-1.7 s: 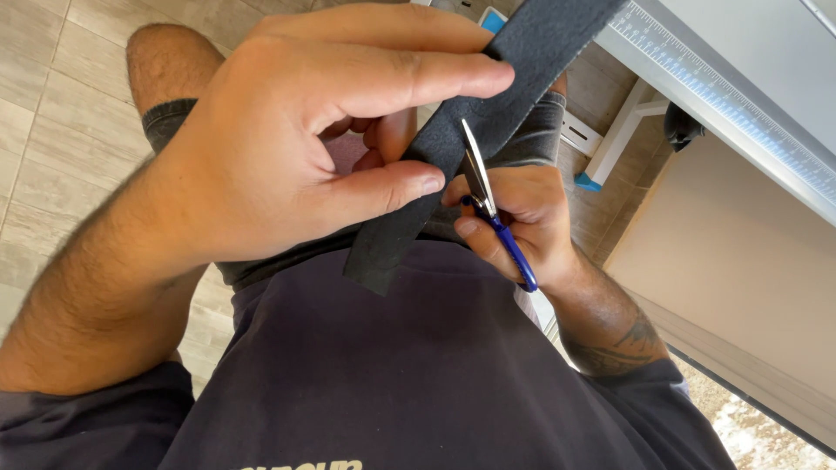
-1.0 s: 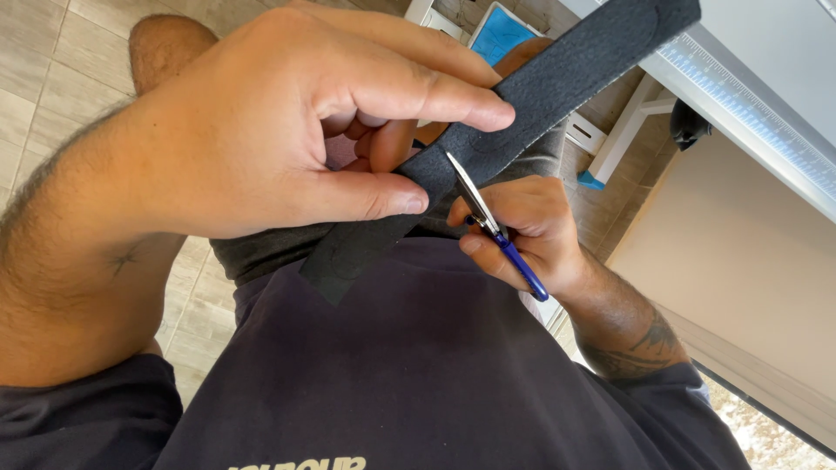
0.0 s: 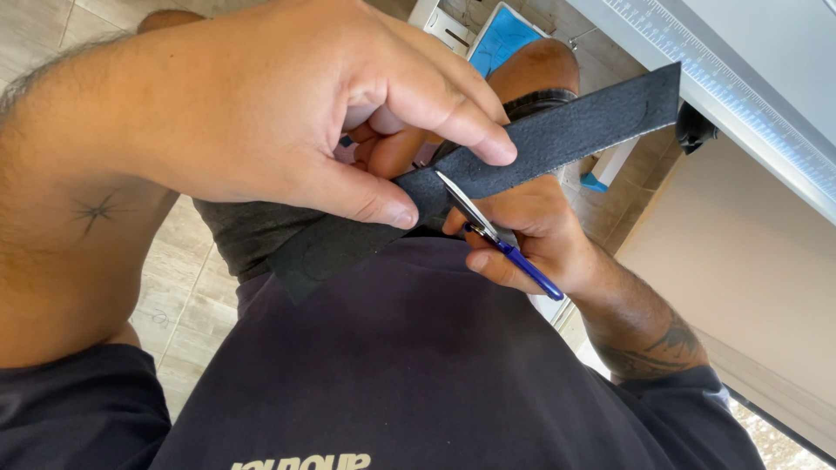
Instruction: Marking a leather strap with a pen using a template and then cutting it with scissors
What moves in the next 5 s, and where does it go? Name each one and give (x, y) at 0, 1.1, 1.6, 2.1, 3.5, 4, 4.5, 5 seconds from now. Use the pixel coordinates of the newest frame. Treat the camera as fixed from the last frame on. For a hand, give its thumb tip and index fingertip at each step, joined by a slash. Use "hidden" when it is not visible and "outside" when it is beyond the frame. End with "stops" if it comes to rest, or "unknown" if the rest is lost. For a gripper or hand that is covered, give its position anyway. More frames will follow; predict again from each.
blue-handled scissors: (494, 236) (490, 242) (490, 244) (517, 161) (497, 143) (502, 145) (503, 151) (511, 157)
black leather strip: (470, 176) (433, 206) (428, 218) (469, 23) (544, 6) (539, 6) (533, 14) (523, 7)
left hand: (404, 219)/(505, 161) (391, 238)/(491, 208) (382, 250)/(482, 218) outside (541, 1)/(488, 69) (538, 20)/(474, 69) (534, 25)/(474, 75) (530, 32)/(459, 74)
right hand: (470, 260)/(448, 231) (473, 263)/(457, 235) (473, 264)/(471, 239) (491, 179)/(464, 173) (469, 154)/(449, 126) (474, 158)/(459, 123) (477, 162)/(463, 130) (486, 165)/(469, 147)

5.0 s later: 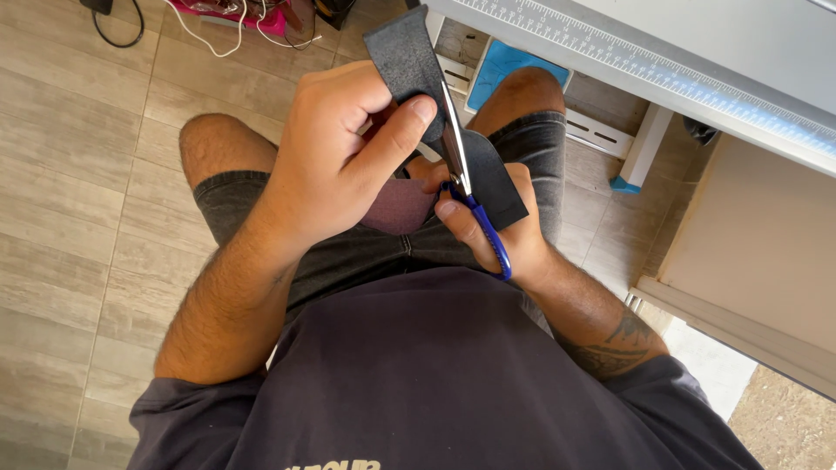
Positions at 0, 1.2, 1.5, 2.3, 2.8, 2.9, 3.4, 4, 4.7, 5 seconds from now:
black leather strip: (421, 81) (422, 86) (422, 85) (420, 84) (424, 101) (426, 105) (422, 109) (425, 109) (418, 113) (423, 119)
left hand: (428, 99)/(386, 139) (422, 87)/(368, 138) (425, 90)/(361, 135) (425, 94)/(369, 142) (416, 79)/(375, 133) (418, 84)/(372, 135) (415, 91)/(373, 140) (420, 95)/(369, 139) (402, 70)/(359, 132) (409, 84)/(380, 139)

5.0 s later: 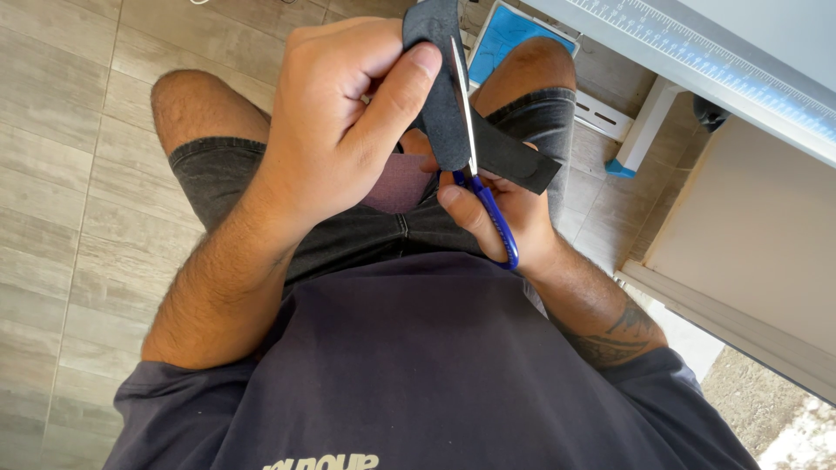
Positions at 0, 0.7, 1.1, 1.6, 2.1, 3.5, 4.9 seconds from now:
blue-handled scissors: (473, 171) (473, 172) (473, 172) (471, 174) (472, 169) (480, 182) (482, 216)
black leather strip: (444, 91) (444, 100) (445, 101) (444, 105) (445, 114) (434, 155) (371, 206)
left hand: (431, 47)/(391, 112) (435, 58)/(377, 113) (434, 57)/(380, 114) (433, 63)/(389, 123) (430, 62)/(380, 125) (448, 88)/(366, 128) (415, 162)/(326, 160)
right hand: (443, 190)/(429, 172) (438, 175)/(437, 188) (438, 168)/(442, 194) (437, 170)/(459, 212) (437, 180)/(423, 174) (446, 184)/(469, 206) (448, 217)/(446, 214)

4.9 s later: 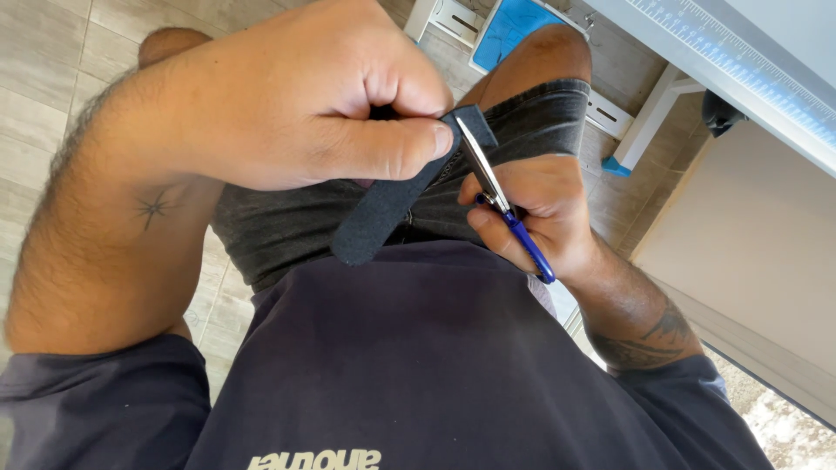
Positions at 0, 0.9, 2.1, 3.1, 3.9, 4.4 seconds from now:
blue-handled scissors: (504, 209) (497, 179) (493, 174) (496, 176) (519, 192) (530, 211)
black leather strip: (398, 193) (438, 106) (428, 119) (442, 125) (480, 143) (464, 140)
left hand: (452, 148)/(352, 139) (500, 44)/(458, 113) (496, 61)/(448, 123) (509, 77)/(470, 139) (552, 100)/(484, 148) (546, 113)/(471, 155)
right hand: (470, 208)/(464, 205) (461, 190)/(464, 204) (459, 191)/(467, 199) (466, 176)/(489, 201) (492, 185)/(514, 212) (501, 202)/(482, 200)

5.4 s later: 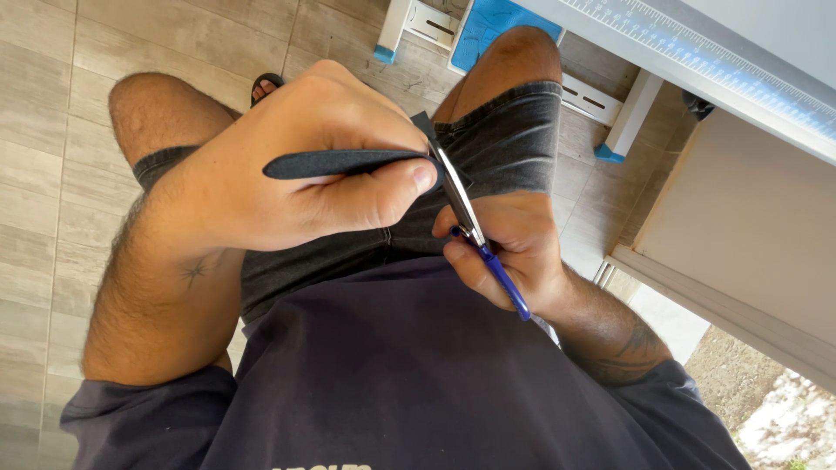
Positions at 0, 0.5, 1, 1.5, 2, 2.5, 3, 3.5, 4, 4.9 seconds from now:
blue-handled scissors: (478, 243) (555, 51) outside outside outside outside (564, 165) (548, 187) (555, 179) (686, 177)
black leather strip: (347, 162) outside outside outside outside outside outside stops
black leather strap with forked cutout: hidden hidden hidden outside outside outside outside outside outside (532, 92)
right hand: (448, 243)/(439, 238) (523, 54)/(487, 67) outside outside outside outside (544, 180)/(529, 126) (527, 197)/(517, 147) (522, 199)/(503, 143) (629, 177)/(644, 93)

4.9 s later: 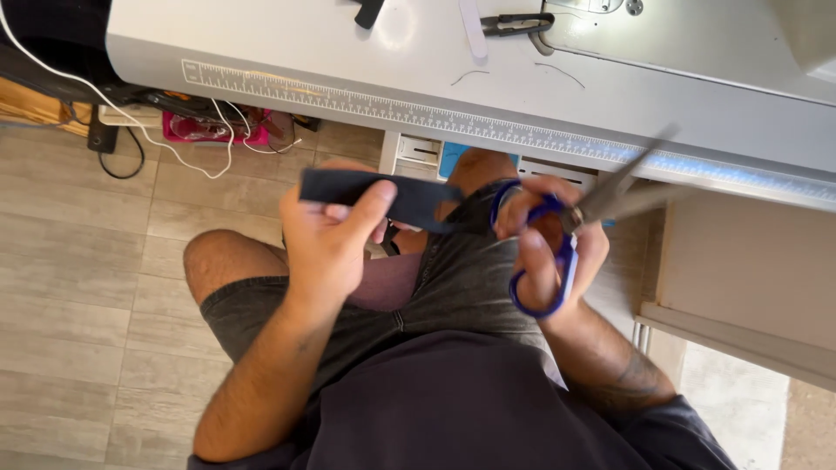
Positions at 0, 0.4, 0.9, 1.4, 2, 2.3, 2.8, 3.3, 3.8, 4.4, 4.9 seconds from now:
blue-handled scissors: (568, 223) (537, 208) (472, 263) (449, 292) (450, 291) (448, 292) (480, 287) (572, 321) (579, 331) (577, 336) (574, 343)
black leather strap with forked cutout: (398, 201) (478, 231) (386, 218) (374, 230) (362, 227) (364, 226) (452, 220) (619, 246) (636, 257) (610, 254) (597, 257)
left hand: (390, 192)/(381, 189) (441, 254)/(440, 242) (371, 203)/(372, 242) (386, 218)/(375, 260) (388, 227)/(367, 269) (392, 232)/(372, 278) (448, 230)/(419, 266) (569, 254)/(527, 278) (583, 264)/(544, 290) (571, 268)/(529, 285) (569, 273)/(520, 283)
right hand: (529, 231)/(526, 178) (470, 221)/(494, 180) (452, 292)/(441, 264) (426, 310)/(445, 309) (425, 302)/(453, 320) (426, 305)/(451, 319) (474, 306)/(474, 325) (590, 339)/(564, 345) (587, 343)/(564, 351) (579, 345)/(557, 354) (571, 354)/(537, 337)

